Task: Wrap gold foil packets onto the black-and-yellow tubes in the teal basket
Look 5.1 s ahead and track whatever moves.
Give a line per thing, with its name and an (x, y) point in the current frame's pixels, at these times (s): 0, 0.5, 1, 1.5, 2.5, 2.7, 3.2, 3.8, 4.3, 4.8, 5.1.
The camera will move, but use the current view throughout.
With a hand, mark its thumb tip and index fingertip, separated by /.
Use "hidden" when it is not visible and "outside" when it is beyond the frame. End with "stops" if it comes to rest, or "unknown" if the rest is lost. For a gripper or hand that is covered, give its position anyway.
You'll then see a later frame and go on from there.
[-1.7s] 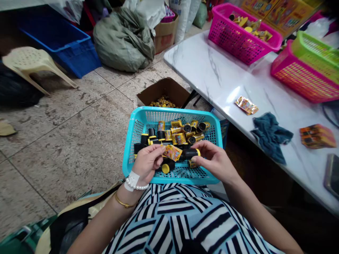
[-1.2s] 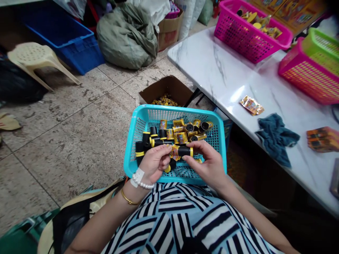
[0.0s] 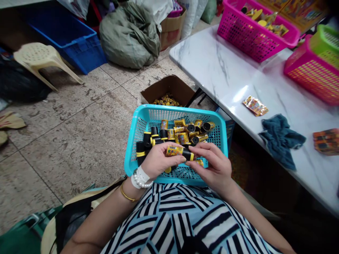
black tube with yellow cap: (186, 154) (183, 154) (180, 155) (181, 151) (183, 156) (183, 159) (183, 154) (193, 152) hidden hidden hidden
gold foil sleeve: (175, 151) (179, 153) (177, 154) (180, 151) (181, 152) (180, 152) (183, 153) (192, 151) hidden hidden hidden
gold foil sleeve: hidden hidden hidden hidden hidden hidden hidden (171, 147) (176, 152) (178, 150) (170, 148)
left hand: (187, 159)/(185, 150) (180, 149)/(179, 148) (180, 152)/(180, 149) (181, 146)/(182, 149) (186, 151)/(184, 155) (186, 150)/(184, 158) (187, 149)/(184, 156) (186, 151)/(188, 157) (172, 145)/(171, 146) (174, 147)/(173, 145) (170, 146)/(169, 145)
right hand: (190, 162)/(190, 149) (187, 161)/(185, 148) (185, 161)/(183, 150) (185, 159)/(186, 148) (189, 159)/(188, 152) (186, 162)/(184, 155) (188, 159)/(187, 154) (198, 160)/(194, 150) (170, 171)/(163, 168) (185, 150)/(182, 148) (175, 150)/(176, 148)

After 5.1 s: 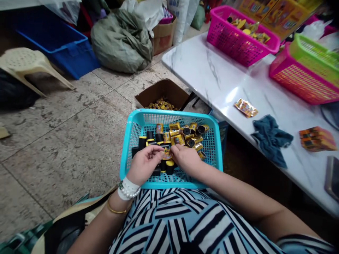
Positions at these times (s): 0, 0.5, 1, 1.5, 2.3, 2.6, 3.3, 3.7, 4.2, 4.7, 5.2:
gold foil sleeve: (166, 153) (167, 152) (161, 147) (158, 153) (170, 156) (170, 156) (164, 154) (162, 151) (159, 154) (164, 153) (165, 154)
left hand: (167, 152)/(165, 151) (166, 151)/(165, 150) (159, 147)/(158, 148) (152, 144)/(157, 154) (154, 152)/(159, 157) (159, 160)/(165, 159) (168, 160)/(167, 157) (161, 154)/(161, 152) (158, 150)/(156, 153) (165, 151)/(162, 152) (162, 149)/(159, 152)
right hand: (172, 155)/(173, 152) (170, 152)/(175, 152) (170, 151)/(166, 148) (170, 151)/(160, 149) (174, 145)/(175, 157) (174, 145)/(176, 159) (169, 153)/(171, 163) (169, 153)/(166, 155) (175, 170)/(171, 166) (180, 156)/(180, 147) (176, 161)/(179, 152)

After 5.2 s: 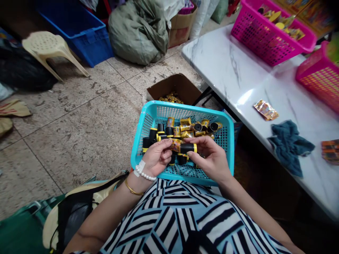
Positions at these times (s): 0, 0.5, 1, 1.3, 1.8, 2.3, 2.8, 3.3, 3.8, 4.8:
gold foil sleeve: (176, 145) (177, 147) (178, 148) (181, 150) (181, 151) (178, 148) (182, 148) (185, 151) (208, 149) hidden
black tube with yellow cap: (188, 148) (188, 148) (187, 149) (191, 152) (184, 152) (181, 149) (184, 148) (187, 154) (209, 149) hidden
left hand: (174, 141)/(170, 144) (177, 144)/(174, 147) (177, 144)/(174, 147) (183, 155)/(181, 146) (182, 149)/(180, 148) (185, 150)/(184, 144) (186, 148)/(184, 149) (191, 150)/(187, 156) (177, 141)/(175, 141) (182, 151)/(179, 148)
right hand: (188, 153)/(192, 145) (186, 152)/(192, 144) (185, 156)/(191, 146) (188, 163)/(193, 148) (188, 159)/(187, 146) (187, 157)/(187, 150) (191, 151)/(187, 143) (192, 157)/(191, 152) (213, 161)/(209, 151) (189, 149)/(190, 149)

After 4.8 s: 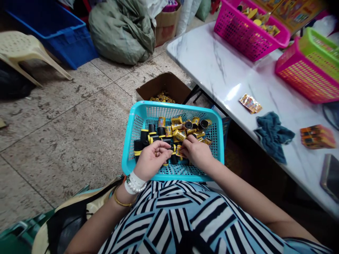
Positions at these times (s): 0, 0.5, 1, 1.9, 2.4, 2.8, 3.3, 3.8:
gold foil sleeve: (180, 150) (180, 153) (179, 145) (142, 137) (171, 133) (170, 139) (168, 137) (166, 139)
teal plastic basket: (174, 141) (174, 141) (174, 142) (176, 143) (181, 141) stops
left hand: (173, 151)/(170, 148) (171, 148)/(168, 147) (138, 131)/(140, 131) (131, 138)/(129, 127) (164, 142)/(168, 140) (164, 141)/(163, 139) (161, 147)/(164, 146) (162, 145)/(164, 142)
right hand: (181, 148)/(183, 147) (181, 149)/(182, 145) (182, 142)/(185, 143) (144, 131)/(144, 135) (176, 130)/(174, 134) (175, 137)/(173, 117) (172, 137)/(170, 128) (172, 144)/(169, 119)

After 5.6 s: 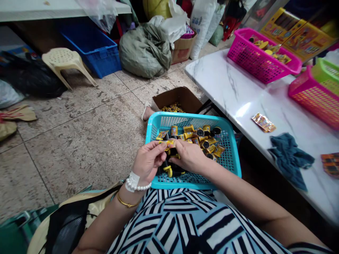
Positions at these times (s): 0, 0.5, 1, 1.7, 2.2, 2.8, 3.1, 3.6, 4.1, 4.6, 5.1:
gold foil sleeve: (169, 144) (171, 145) (172, 148) (176, 152) (177, 153) (206, 159) (204, 158) (198, 158) (197, 162) (193, 164) (190, 161)
black tube with yellow cap: hidden hidden (192, 143) (187, 152) (183, 155) (210, 163) (208, 160) (199, 159) (199, 166) (193, 167) (190, 163)
left hand: (168, 144)/(165, 148) (171, 146)/(167, 148) (173, 148)/(170, 150) (174, 147)/(173, 150) (185, 154)/(181, 150) (218, 169)/(210, 160) (214, 169)/(211, 157) (202, 154)/(191, 159) (201, 159)/(195, 165) (200, 163)/(191, 168) (193, 152)/(188, 165)
right hand: (170, 158)/(169, 145) (179, 151)/(173, 138) (194, 145)/(190, 134) (184, 158)/(188, 147) (188, 162)/(187, 148) (211, 173)/(215, 159) (214, 171)/(206, 159) (207, 167)/(198, 152) (204, 169)/(200, 162) (200, 171)/(197, 168) (196, 169)/(194, 162)

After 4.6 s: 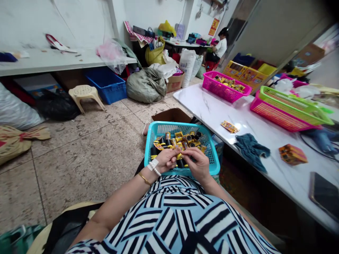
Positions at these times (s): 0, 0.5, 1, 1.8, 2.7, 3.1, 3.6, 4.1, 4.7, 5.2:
gold foil sleeve: hidden hidden hidden hidden hidden (164, 160) (164, 155) (164, 155) (172, 149) (174, 144)
left hand: (182, 147)/(178, 155) (179, 144)/(177, 154) (182, 148)/(178, 154) (164, 132)/(165, 135) (161, 133)/(157, 139) (165, 152)/(163, 154) (160, 137)/(159, 140) (161, 133)/(158, 144) (173, 143)/(169, 148) (172, 143)/(169, 147)
right hand: (184, 155)/(181, 152) (182, 155)/(180, 150) (182, 156)/(180, 156) (180, 157)/(181, 158) (170, 149)/(170, 152) (169, 158)/(168, 158) (170, 144)/(168, 145) (166, 130)/(163, 129) (179, 143)/(176, 143) (175, 147)/(177, 150)

